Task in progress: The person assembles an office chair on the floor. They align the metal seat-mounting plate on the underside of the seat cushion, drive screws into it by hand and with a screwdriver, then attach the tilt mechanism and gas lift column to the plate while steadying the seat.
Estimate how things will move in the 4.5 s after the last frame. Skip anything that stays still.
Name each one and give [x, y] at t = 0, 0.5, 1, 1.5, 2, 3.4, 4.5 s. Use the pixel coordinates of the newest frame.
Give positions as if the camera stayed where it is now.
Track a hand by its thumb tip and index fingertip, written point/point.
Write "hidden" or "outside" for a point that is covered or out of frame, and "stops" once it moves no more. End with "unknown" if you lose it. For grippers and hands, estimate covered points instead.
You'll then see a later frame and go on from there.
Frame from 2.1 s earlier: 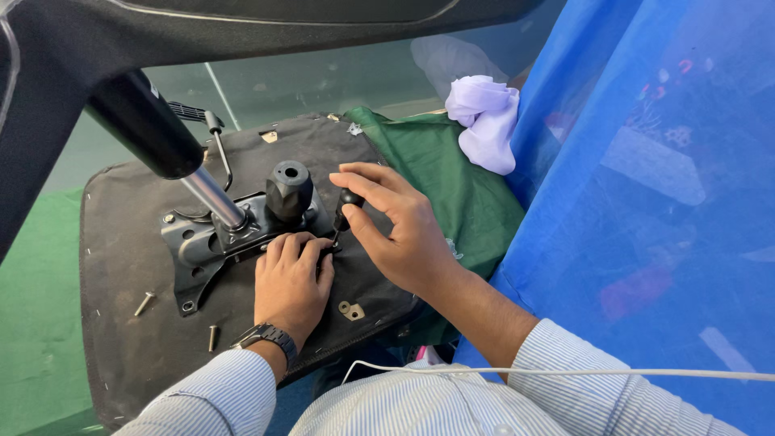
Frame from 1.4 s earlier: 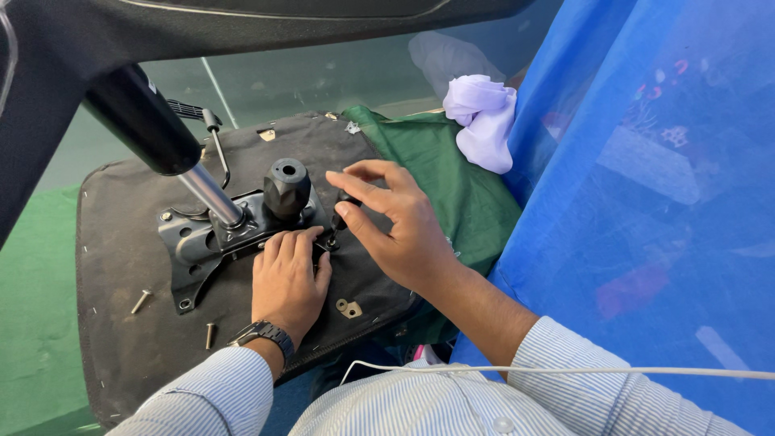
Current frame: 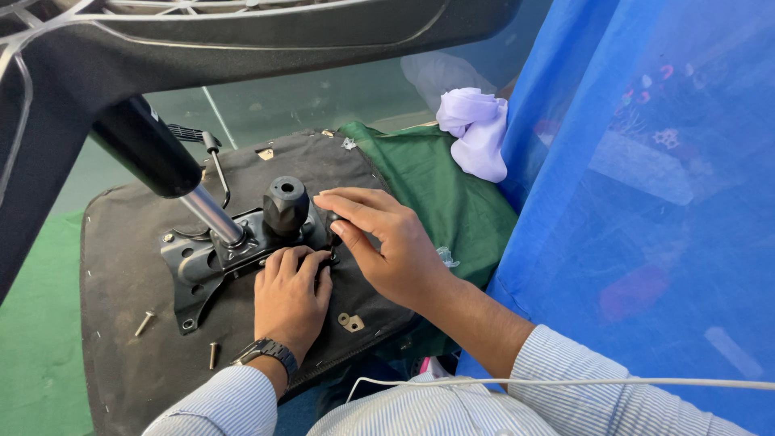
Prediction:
right hand: [336, 225]/[317, 198] [337, 230]/[321, 200] [327, 237]/[318, 212] [327, 240]/[320, 210] [338, 225]/[320, 199] [349, 230]/[331, 199] [344, 237]/[329, 206]

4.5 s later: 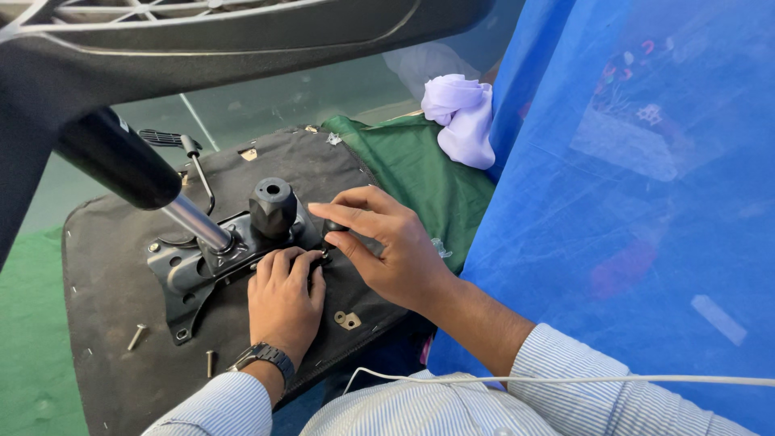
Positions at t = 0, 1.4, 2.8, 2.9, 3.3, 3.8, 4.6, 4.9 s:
right hand: [332, 239]/[314, 209] [343, 226]/[323, 189] [321, 245]/[310, 213] [326, 242]/[310, 215] [326, 242]/[312, 209] [337, 234]/[314, 203] [323, 245]/[310, 218] [335, 234]/[315, 204]

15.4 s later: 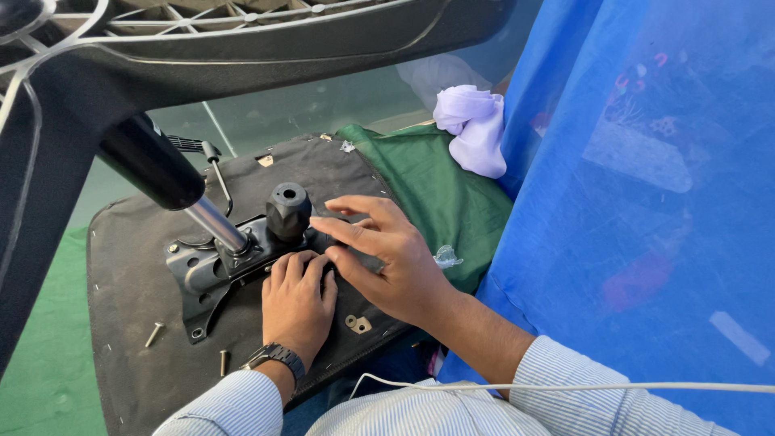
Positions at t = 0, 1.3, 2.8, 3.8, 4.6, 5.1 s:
right hand: [335, 251]/[316, 223] [325, 256]/[314, 236] [334, 253]/[315, 224] [338, 246]/[315, 223] [328, 252]/[313, 228] [321, 262]/[309, 238]

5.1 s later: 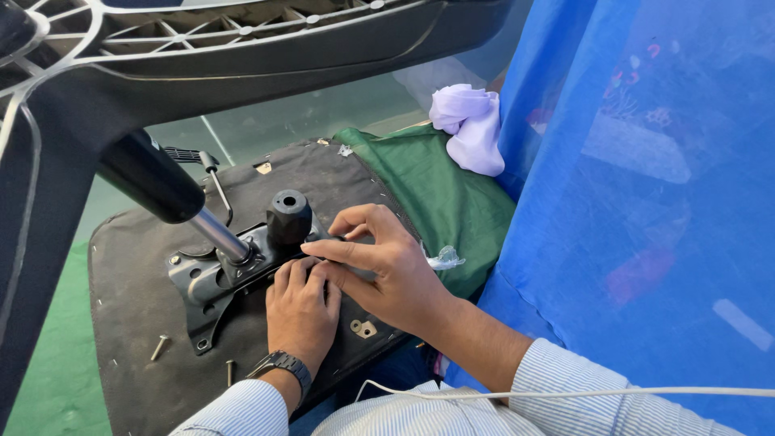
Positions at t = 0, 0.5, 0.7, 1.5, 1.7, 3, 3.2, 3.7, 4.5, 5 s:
right hand: [321, 268]/[308, 246] [329, 261]/[311, 234] [328, 259]/[312, 239] [333, 252]/[311, 230] [337, 248]/[314, 228] [325, 264]/[309, 234] [329, 256]/[309, 231] [326, 262]/[315, 230] [331, 250]/[314, 224] [330, 248]/[317, 224]

